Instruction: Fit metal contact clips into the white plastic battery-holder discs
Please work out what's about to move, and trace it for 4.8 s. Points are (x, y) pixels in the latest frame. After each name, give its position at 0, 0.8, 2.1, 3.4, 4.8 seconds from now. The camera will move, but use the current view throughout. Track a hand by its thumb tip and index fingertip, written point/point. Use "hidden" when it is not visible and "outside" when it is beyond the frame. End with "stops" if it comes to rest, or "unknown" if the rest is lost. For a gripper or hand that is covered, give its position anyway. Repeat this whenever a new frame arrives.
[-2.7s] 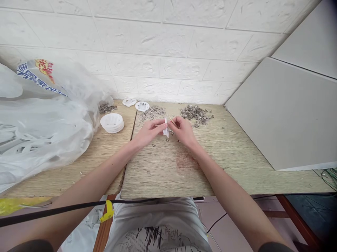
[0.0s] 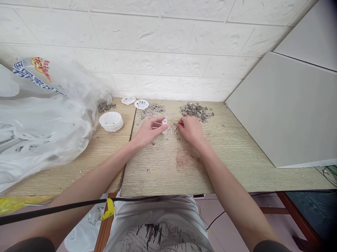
thin wooden stick: (178, 123) (171, 121) (170, 126) (173, 128) (172, 128)
left hand: (169, 124)/(167, 118) (163, 116)/(166, 122) (166, 118)/(167, 127) (166, 119)/(168, 127) (165, 116)/(166, 124)
right hand: (180, 124)/(179, 127) (169, 123)/(168, 125) (170, 124)/(168, 129) stops

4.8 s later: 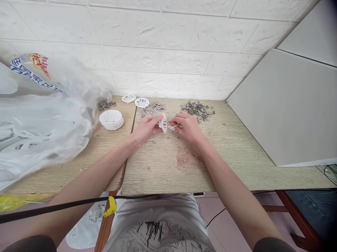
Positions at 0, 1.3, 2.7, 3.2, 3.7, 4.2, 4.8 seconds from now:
left hand: (166, 114)/(167, 122) (159, 111)/(164, 116) (157, 110)/(163, 115) (161, 112)/(166, 118) (161, 112)/(166, 118) (161, 113)/(165, 120) (158, 115)/(162, 120)

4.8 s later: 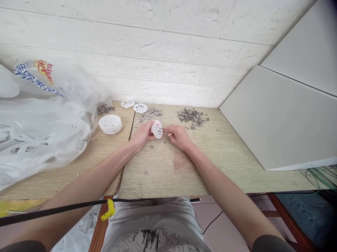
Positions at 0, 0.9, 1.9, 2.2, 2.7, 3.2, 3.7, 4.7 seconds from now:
white plastic battery-holder disc: (157, 130) (156, 128) (158, 130) (158, 129) (158, 129) (162, 128) (164, 130) (162, 135)
thin wooden stick: (170, 134) (170, 134) (167, 136) (169, 133) (170, 132) (171, 130) (171, 130) (174, 127)
left hand: (156, 121)/(160, 125) (155, 119)/(160, 123) (159, 121)/(162, 129) (159, 120)/(161, 128) (158, 120)/(162, 127) (164, 124)/(165, 122) (167, 130)/(167, 123) (165, 129)/(164, 127)
right hand: (168, 133)/(164, 136) (167, 131)/(167, 137) (168, 134)/(163, 138) (167, 132)/(164, 137) (169, 131)/(168, 136) (169, 130)/(166, 127) (166, 127)/(162, 127) (163, 128)/(163, 128)

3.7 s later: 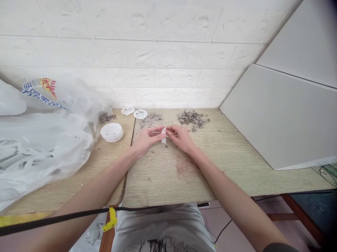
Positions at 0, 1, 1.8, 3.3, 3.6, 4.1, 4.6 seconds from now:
white plastic battery-holder disc: (164, 135) (163, 140) (160, 141) (156, 148) (155, 148) (153, 150) (156, 145)
left hand: (167, 135)/(167, 127) (165, 133)/(165, 132) (162, 134)/(160, 134) (155, 142)/(155, 145) (154, 144)/(155, 145) (152, 146)/(152, 145) (155, 142)/(154, 141)
right hand: (166, 132)/(163, 132) (163, 133)/(164, 132) (163, 133)/(162, 133) (164, 134)/(162, 136) (163, 135)/(161, 138) (162, 137)/(160, 140) (162, 136)/(160, 136)

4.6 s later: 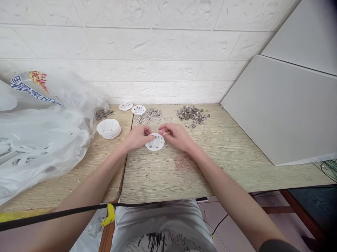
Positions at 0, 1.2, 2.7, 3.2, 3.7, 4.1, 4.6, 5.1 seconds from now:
white plastic battery-holder disc: (155, 141) (158, 135) (160, 130) (161, 130) (161, 132) (163, 132) (162, 128) (164, 125)
thin wooden stick: (166, 134) (169, 127) (179, 123) hidden hidden hidden hidden (180, 121)
left hand: (153, 138)/(153, 137) (159, 127)/(155, 132) (159, 132)/(157, 126) (161, 130)/(158, 129) (160, 131)/(156, 131) (161, 131)/(155, 129) (159, 126)/(158, 125) (163, 126)/(166, 118)
right hand: (160, 132)/(158, 132) (166, 127)/(160, 127) (164, 124)/(163, 124) (162, 125)/(160, 127) (161, 127)/(161, 129) (161, 126)/(161, 129) (163, 123)/(164, 127) (165, 121)/(165, 125)

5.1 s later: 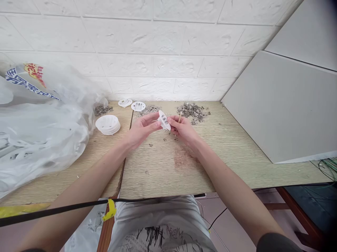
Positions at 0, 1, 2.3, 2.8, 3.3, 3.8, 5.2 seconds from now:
white plastic battery-holder disc: (164, 121) (161, 125) (161, 126) (164, 122) (160, 133) (153, 136) (143, 148)
thin wooden stick: (180, 118) (171, 124) hidden hidden (168, 124) (169, 123) (165, 125)
left hand: (163, 122)/(165, 115) (163, 122)/(164, 119) (164, 123)/(162, 121) (162, 119)/(165, 118) (158, 128)/(159, 127) (151, 132)/(151, 133) (143, 144)/(143, 144)
right hand: (164, 118)/(165, 122) (167, 122)/(164, 125) (166, 125)/(163, 128) (164, 121)/(163, 122) (159, 126)/(161, 128) (162, 122)/(167, 129) (159, 125)/(164, 132)

